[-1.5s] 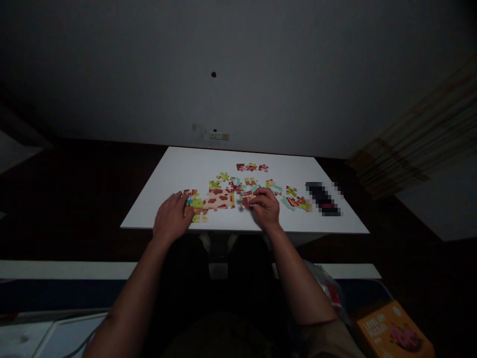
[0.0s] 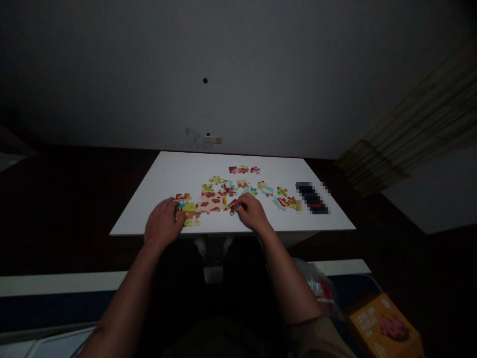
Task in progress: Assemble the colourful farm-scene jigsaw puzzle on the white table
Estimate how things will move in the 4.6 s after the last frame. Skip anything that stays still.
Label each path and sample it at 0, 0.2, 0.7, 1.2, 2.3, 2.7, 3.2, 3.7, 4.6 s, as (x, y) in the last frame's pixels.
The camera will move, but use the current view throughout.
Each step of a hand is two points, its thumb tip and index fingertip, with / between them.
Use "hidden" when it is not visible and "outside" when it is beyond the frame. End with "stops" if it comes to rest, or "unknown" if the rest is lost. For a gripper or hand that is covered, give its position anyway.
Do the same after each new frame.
red, white and yellow striped puzzle piece: (234, 207) (234, 207) (235, 207) (235, 207) (236, 206) (248, 206) stops
pink pig and brown mud puzzle piece: (234, 170) (234, 170) (234, 170) (234, 170) (234, 170) (234, 170) (234, 170) (226, 177) (200, 200)
left hand: (182, 212)/(181, 203) (182, 212)/(181, 203) (183, 212)/(182, 203) (182, 212)/(181, 203) (182, 212)/(182, 203) (182, 212)/(182, 204) (151, 207)/(155, 199) (149, 212)/(159, 205) (169, 208)/(174, 200)
right hand: (240, 207)/(234, 207) (240, 207)/(234, 207) (240, 207)/(234, 207) (240, 206)/(234, 207) (241, 205)/(235, 205) (265, 203)/(256, 199) (247, 183)/(242, 180) unknown

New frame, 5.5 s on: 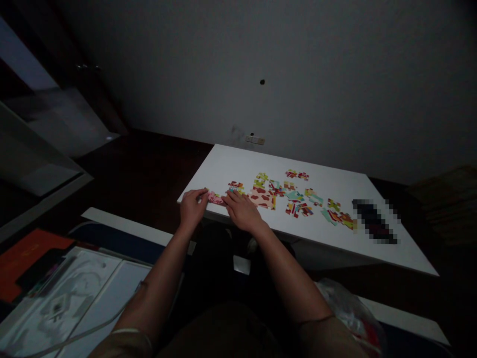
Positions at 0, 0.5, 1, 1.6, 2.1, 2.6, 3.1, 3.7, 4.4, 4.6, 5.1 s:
left hand: (207, 194)/(209, 191) (209, 196)/(208, 194) (214, 205)/(218, 198) (214, 204)/(217, 198) (215, 206)/(218, 198) (216, 207)/(220, 197) (216, 209)/(218, 197) (217, 212)/(217, 196) stops
right hand: (228, 209)/(220, 200) (229, 207)/(224, 198) (229, 208)/(223, 198) (229, 207)/(224, 198) (229, 207)/(224, 198) (229, 207)/(224, 198) (246, 199)/(242, 194) (286, 195)/(288, 192) (286, 197)/(285, 192) (279, 198)/(276, 189) (288, 198)/(287, 190)

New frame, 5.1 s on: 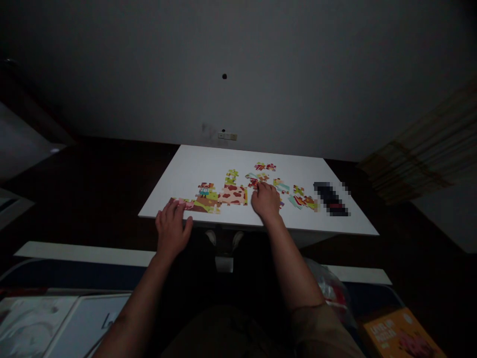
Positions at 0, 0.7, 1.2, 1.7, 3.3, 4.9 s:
dark red patterned puzzle piece: (253, 185) (255, 182) (263, 178) (293, 199) hidden hidden
left hand: (189, 218)/(187, 203) (228, 204)/(227, 194) (228, 204)/(227, 194) (228, 204)/(227, 194) (228, 210)/(229, 196) (229, 208)/(229, 196)
right hand: (257, 192)/(256, 184) (271, 185)/(269, 180) (262, 180)/(263, 174) (297, 198)/(294, 193) (314, 201)/(315, 200) (304, 202)/(309, 194)

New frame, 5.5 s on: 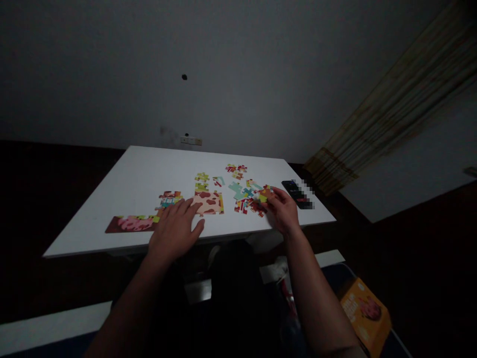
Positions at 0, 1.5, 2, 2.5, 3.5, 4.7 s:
green and tan puzzle piece: (265, 195) (206, 221) (209, 220) (155, 212) (145, 215) (147, 208)
left hand: (200, 219)/(200, 205) (198, 232)/(202, 206) (208, 232)/(209, 211) (156, 226)/(158, 204) (150, 217)/(153, 204) (147, 209)/(142, 202)
right hand: (267, 195)/(271, 189) (211, 218)/(211, 213) (220, 216)/(211, 212) (219, 214)/(212, 213) (214, 217)/(208, 215) (288, 224)/(289, 215)

